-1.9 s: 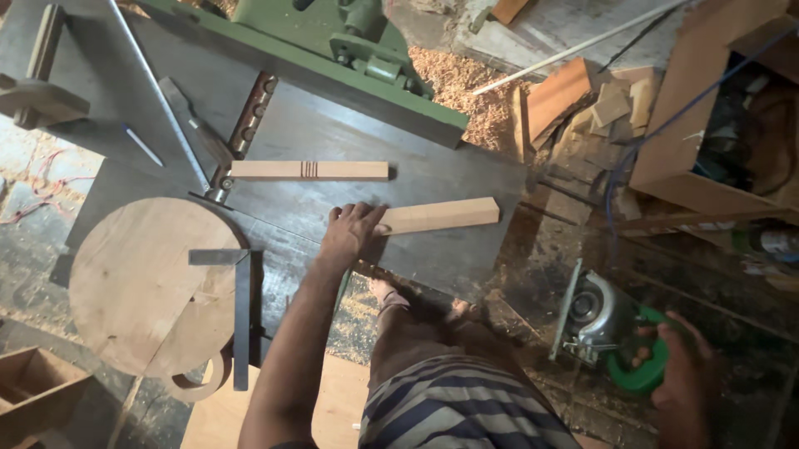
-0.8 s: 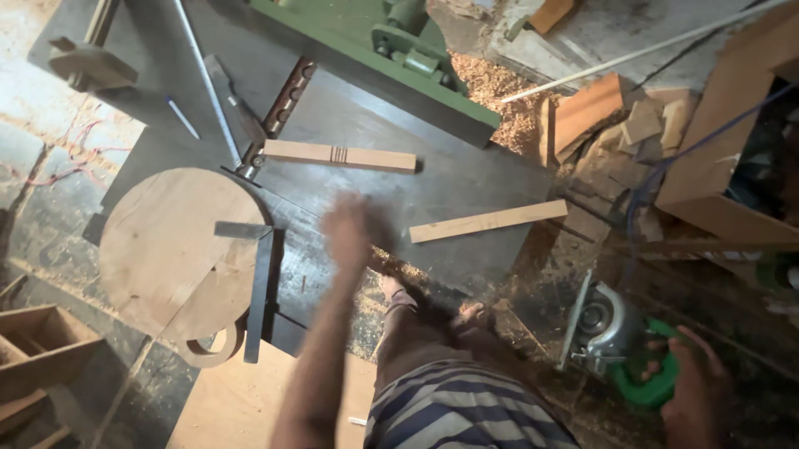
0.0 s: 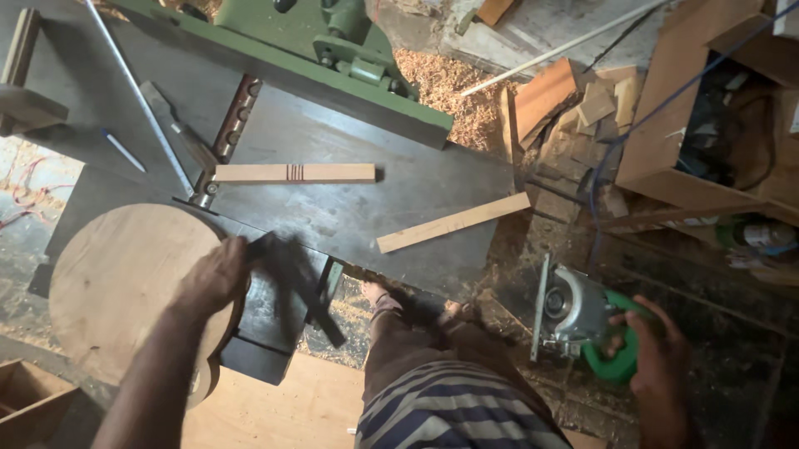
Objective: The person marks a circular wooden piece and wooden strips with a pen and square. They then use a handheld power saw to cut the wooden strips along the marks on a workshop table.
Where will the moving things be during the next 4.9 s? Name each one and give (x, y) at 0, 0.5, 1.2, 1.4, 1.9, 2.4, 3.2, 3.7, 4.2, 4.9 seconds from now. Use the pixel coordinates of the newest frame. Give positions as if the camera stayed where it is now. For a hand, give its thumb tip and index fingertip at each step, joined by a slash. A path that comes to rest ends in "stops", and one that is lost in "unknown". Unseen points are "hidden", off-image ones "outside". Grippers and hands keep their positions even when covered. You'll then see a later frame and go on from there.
green handheld power saw: (583, 319) (576, 310) (526, 253) (521, 256) (518, 246) (514, 245) (511, 241) (511, 229) (496, 200) (532, 219)
metal try square: (297, 274) (445, 249) (458, 256) stops
wooden strip with pen marks: (453, 222) (459, 219) (467, 215) (464, 217) (469, 215) (469, 215) (439, 228) (436, 230) (437, 228) (469, 215)
left hand: (254, 261)/(245, 243) (421, 218)/(412, 198) (429, 243)/(433, 210) stops
right hand: (631, 316)/(635, 298) (609, 308)/(615, 285) (528, 259)/(535, 234) (524, 260)/(531, 234) (530, 246)/(534, 222) (527, 244)/(532, 219) (526, 237)/(530, 214) (520, 222)/(525, 200) (509, 191)/(517, 166) (551, 205)/(557, 180)

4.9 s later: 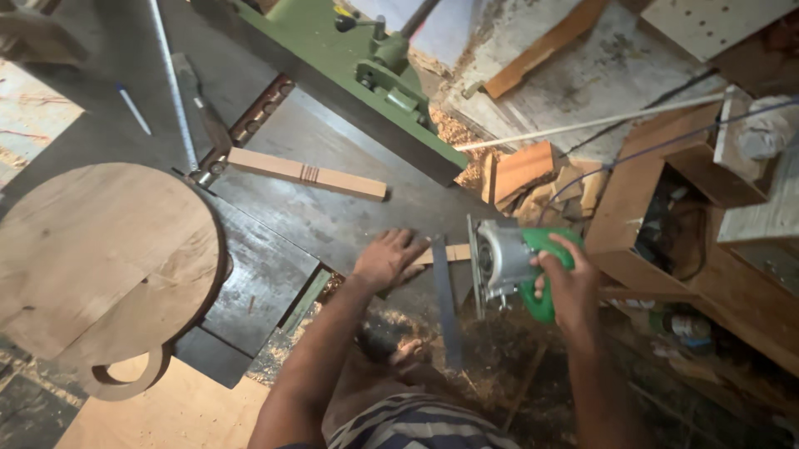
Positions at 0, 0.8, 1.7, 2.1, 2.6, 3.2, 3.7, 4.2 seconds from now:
green handheld power saw: (522, 264) (495, 279) (516, 253) (496, 295) (481, 273) (477, 234) (487, 286) (484, 283)
metal try square: (444, 287) (434, 286) (433, 293) stops
wooden strip with pen marks: (459, 252) (444, 254) (450, 256) (439, 255) stops
left hand: (420, 269)/(426, 239) (419, 272)/(410, 232) (416, 274)/(406, 235) (403, 280)/(392, 242) stops
right hand: (543, 254)/(547, 234) (506, 278)/(512, 258) (537, 247)/(543, 223) (510, 296)/(512, 271) (492, 269)/(493, 249) (490, 225)/(494, 200) (500, 287)/(500, 265) (493, 284)/(493, 260)

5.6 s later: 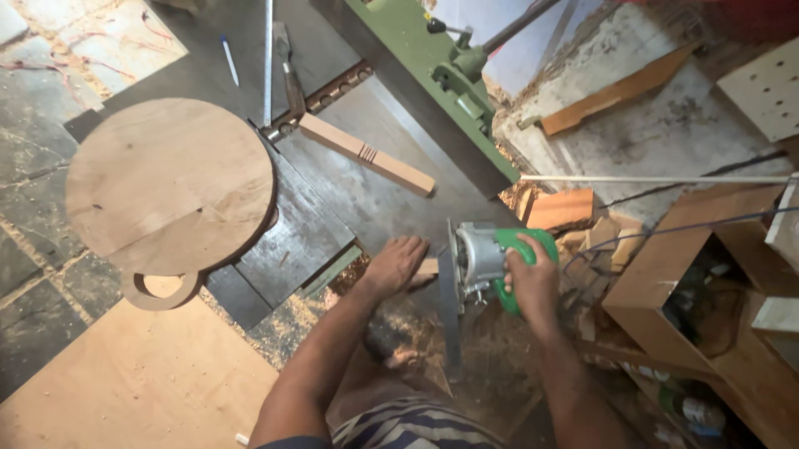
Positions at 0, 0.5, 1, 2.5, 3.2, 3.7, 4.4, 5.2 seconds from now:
green handheld power saw: (499, 259) (525, 269) (530, 321) (505, 290) (502, 273) (494, 240) (568, 348) (611, 427)
metal try square: (448, 299) (447, 297) (444, 296) (449, 297) (449, 296) (448, 299) (437, 289) (425, 221)
wooden strip with pen marks: (431, 267) (462, 263) (468, 262) (464, 261) (430, 268) (430, 267) (467, 263) (467, 263)
left hand: (433, 278)/(426, 241) (431, 278)/(425, 238) (429, 278)/(421, 237) (432, 278)/(425, 237) (433, 278)/(427, 239) (435, 279)/(428, 238) (417, 253)/(408, 239) (398, 223)/(389, 208)
right hand: (510, 252)/(514, 234) (540, 263)/(550, 241) (538, 321)/(544, 300) (515, 294)/(520, 272) (513, 271)/(518, 252) (506, 228)/(511, 209) (611, 346)/(612, 332) (638, 447)/(622, 434)

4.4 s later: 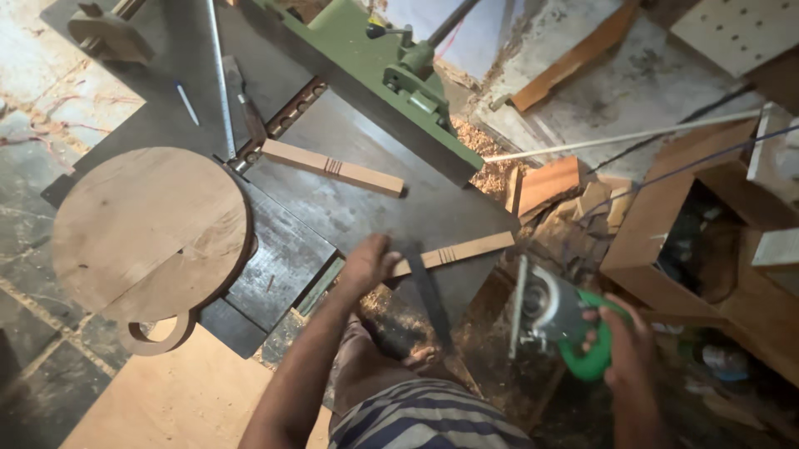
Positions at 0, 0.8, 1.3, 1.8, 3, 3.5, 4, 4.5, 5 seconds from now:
green handheld power saw: (562, 319) (626, 389) (756, 397) outside outside stops
metal try square: (426, 284) (393, 221) hidden hidden hidden hidden hidden hidden hidden
left hand: (400, 253)/(389, 242) (374, 228)/(363, 215) unknown
right hand: (605, 310)/(606, 296) (655, 405)/(638, 394) (761, 443)/(753, 427) outside outside outside outside outside outside

